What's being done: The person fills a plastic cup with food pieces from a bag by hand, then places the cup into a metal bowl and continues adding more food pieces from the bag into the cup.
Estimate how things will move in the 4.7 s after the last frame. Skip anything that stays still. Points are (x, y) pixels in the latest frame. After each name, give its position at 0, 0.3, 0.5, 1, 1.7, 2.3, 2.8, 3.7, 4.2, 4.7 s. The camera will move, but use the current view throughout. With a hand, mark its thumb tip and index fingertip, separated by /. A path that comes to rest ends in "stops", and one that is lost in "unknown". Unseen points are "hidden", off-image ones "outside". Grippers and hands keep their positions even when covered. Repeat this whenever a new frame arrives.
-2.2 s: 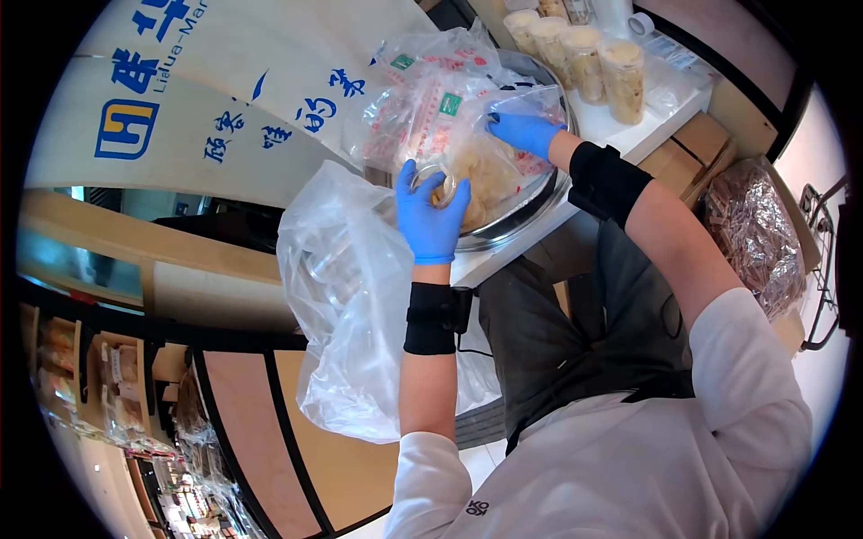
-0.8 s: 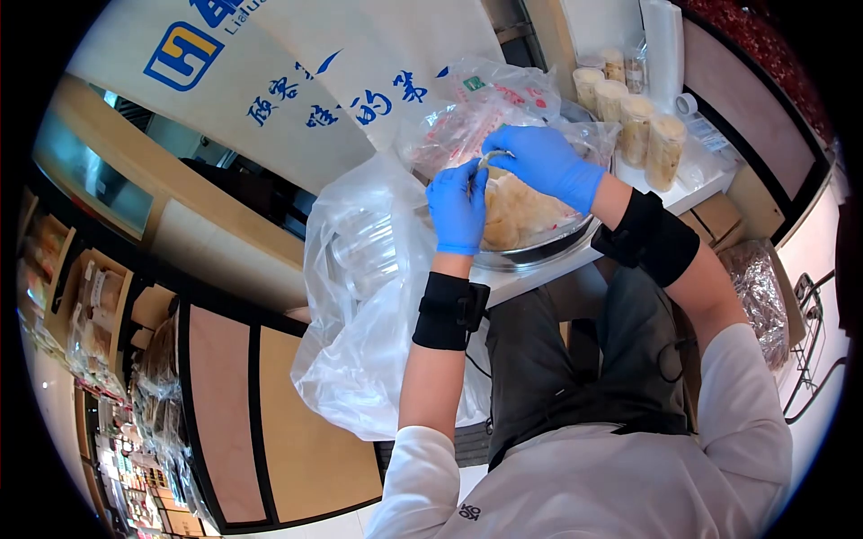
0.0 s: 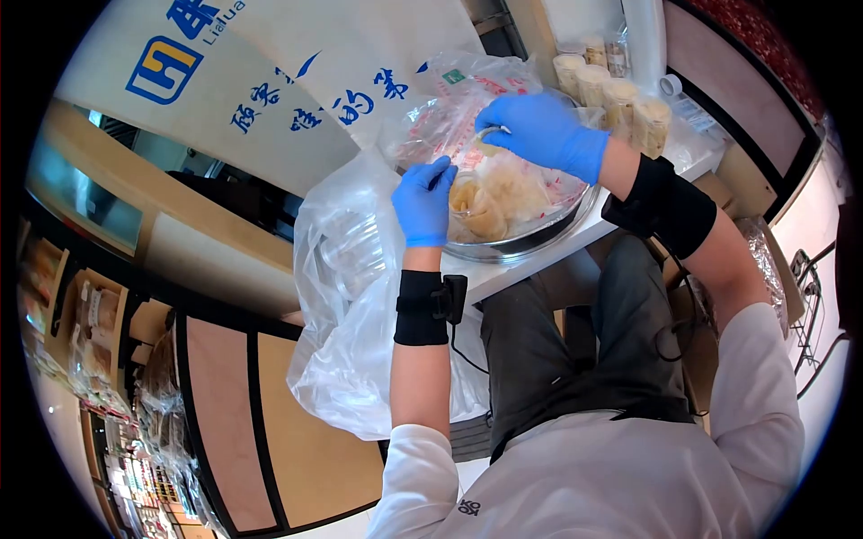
clear plastic cup: (468, 203) (474, 206) (472, 211) (474, 208) (480, 205) (479, 208) (487, 209) (493, 205) stops
pale yellow food slice: (485, 133) (491, 148) (494, 159) (495, 151) (476, 181) (478, 194) (481, 203) (470, 204) (470, 201) (493, 192)
left hand: (450, 167)/(442, 156) (457, 181)/(458, 171) (450, 186)/(449, 176) (457, 184)/(450, 167) (444, 169)/(455, 160) (420, 182)/(459, 161) (445, 172)/(479, 161) (446, 173)/(477, 173) (462, 176)/(452, 160) (472, 177)/(466, 166)
right hand: (488, 135)/(485, 123) (492, 152)/(488, 140) (493, 162)/(490, 151) (491, 155)/(491, 142) (483, 182)/(472, 167) (488, 181)/(481, 172) (478, 194)/(473, 186) (472, 208)/(470, 196) (476, 206)/(473, 196) (478, 185)/(475, 175)

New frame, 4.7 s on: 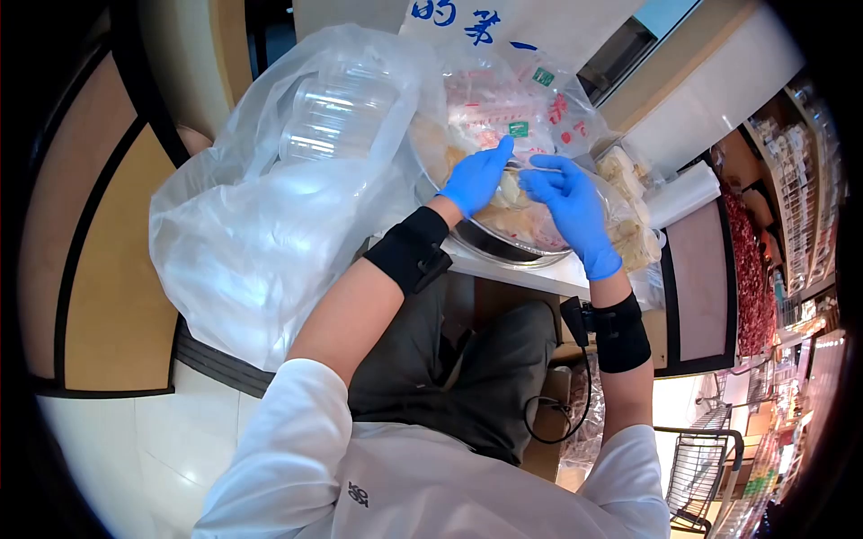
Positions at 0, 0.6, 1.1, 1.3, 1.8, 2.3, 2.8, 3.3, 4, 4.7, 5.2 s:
clear plastic cup: (504, 191) (507, 191) (505, 196) (508, 197) (520, 190) (503, 173) stops
left hand: (511, 160)/(506, 146) (514, 179)/(518, 148) (510, 168)/(517, 152) (515, 173)/(525, 160) (524, 196)/(528, 174) (499, 197)/(492, 181) (499, 172)/(479, 156) (514, 178)/(488, 158) (506, 159)/(503, 152) (501, 174)/(498, 157) (509, 171)/(508, 162)
right hand: (533, 175)/(532, 164) (543, 200)/(544, 195) (510, 207)/(515, 195) (511, 194)/(509, 189) (533, 189)/(533, 186) (530, 187)/(528, 184) (531, 188)/(532, 187) (535, 187)/(533, 179) (536, 185)/(534, 179) (540, 183)/(537, 179) (568, 198)/(571, 192)

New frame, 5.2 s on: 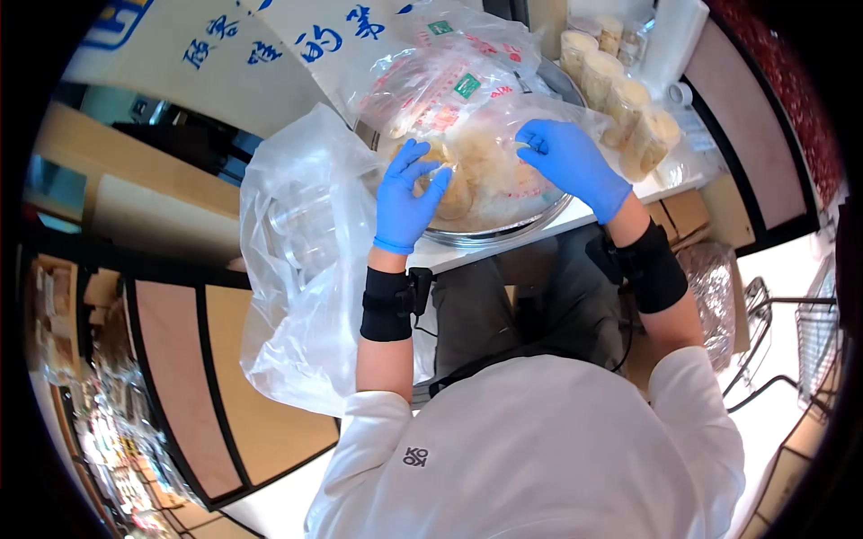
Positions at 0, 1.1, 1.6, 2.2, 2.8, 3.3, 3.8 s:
pale yellow food slice: (520, 146) (435, 167) hidden hidden hidden hidden hidden
left hand: (445, 174)/(439, 165) (430, 178)/(424, 167) (444, 192)/(426, 180) (463, 197)/(429, 178) (449, 182)/(422, 162) (447, 179)/(411, 153) (459, 184)/(429, 166)
right hand: (521, 152)/(523, 141) (439, 168)/(440, 158) (446, 163)/(445, 150) (445, 174)/(438, 164) (513, 152)/(511, 139) (484, 156)/(482, 144) (532, 152)/(532, 134)

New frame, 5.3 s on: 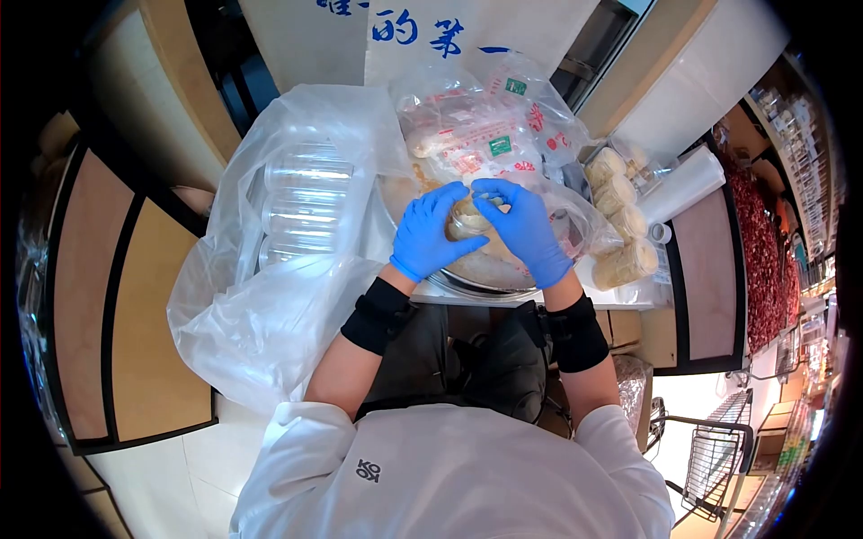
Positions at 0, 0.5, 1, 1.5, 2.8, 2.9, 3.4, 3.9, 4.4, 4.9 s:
pale yellow food slice: (475, 197) (473, 199) (470, 197) (466, 199) (487, 208) (486, 210) (487, 212) (480, 214) (474, 217) (472, 212)
left hand: (482, 236)/(464, 189) (480, 238)/(458, 213) (483, 241)/(465, 202) (480, 238)/(464, 198) (485, 248)/(469, 189) stops
right hand: (479, 202)/(477, 180) (484, 195)/(487, 183) (471, 200)/(475, 183) (482, 204)/(476, 186) (491, 199)/(492, 191) (489, 202)/(489, 193) (495, 208)/(494, 197) (486, 212)/(487, 205) (477, 212)/(482, 201) (475, 203)/(477, 202)

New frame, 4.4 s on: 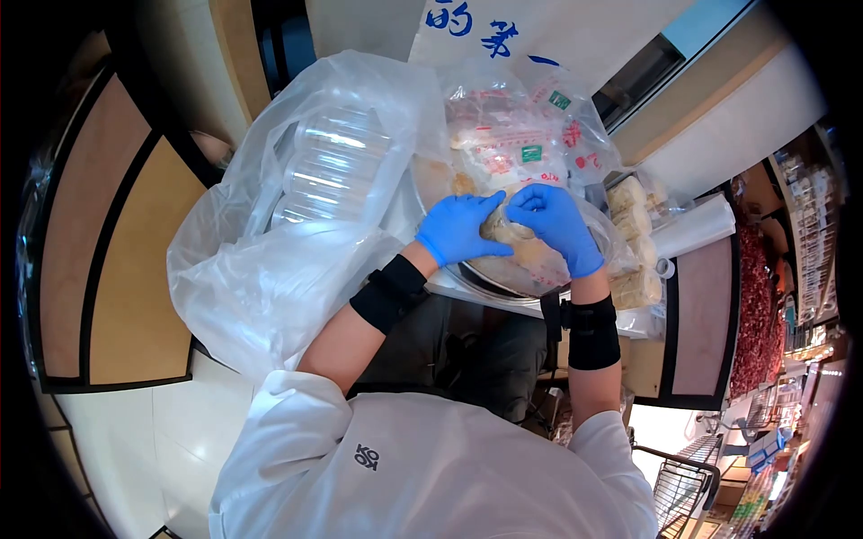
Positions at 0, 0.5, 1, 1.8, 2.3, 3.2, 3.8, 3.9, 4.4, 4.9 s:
clear plastic cup: (504, 222) (505, 222) (507, 215) (492, 201) (494, 202) stops
pale yellow food slice: hidden hidden hidden hidden (558, 239) (508, 184) hidden hidden hidden hidden
left hand: (508, 249)/(499, 191) (509, 248)/(501, 188) (510, 241)/(502, 196) (509, 216)/(487, 184) (503, 222)/(488, 195) stops
right hand: (510, 211)/(516, 202) (507, 203)/(509, 202) (560, 211)/(555, 217) (508, 225)/(512, 205) (556, 242)/(559, 226) (520, 187)/(515, 169) (564, 210)/(560, 209) (561, 231)/(561, 232) (508, 253)/(512, 228) (537, 223)/(543, 217)

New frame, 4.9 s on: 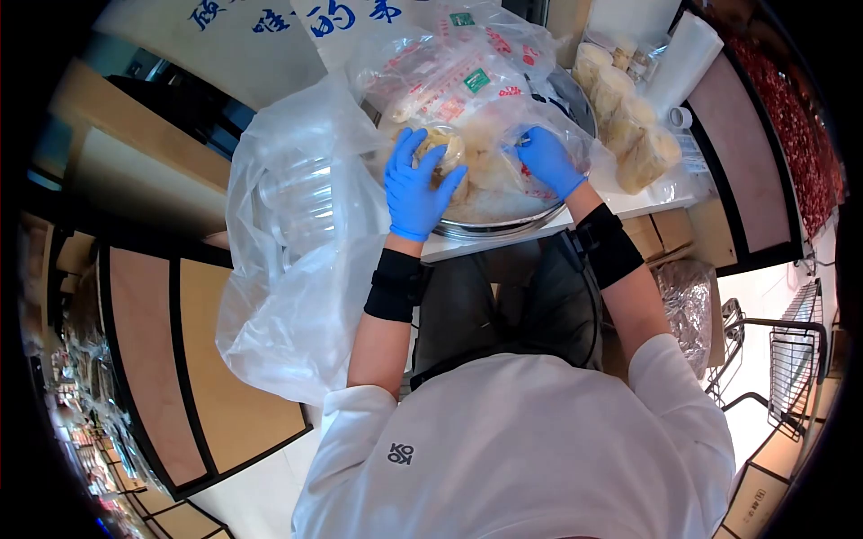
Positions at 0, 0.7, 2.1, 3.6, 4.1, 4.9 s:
pale yellow food slice: hidden (467, 83) (429, 150) stops
left hand: (460, 166)/(441, 147) (461, 167)/(414, 126) (466, 173)/(413, 125) (458, 168)/(427, 137) (465, 175)/(417, 131) (462, 175)/(417, 132)
right hand: (507, 143)/(513, 134) (455, 89)/(460, 79) (429, 160)/(426, 144) (438, 137)/(433, 127) (440, 150)/(439, 144) (435, 155)/(431, 151)

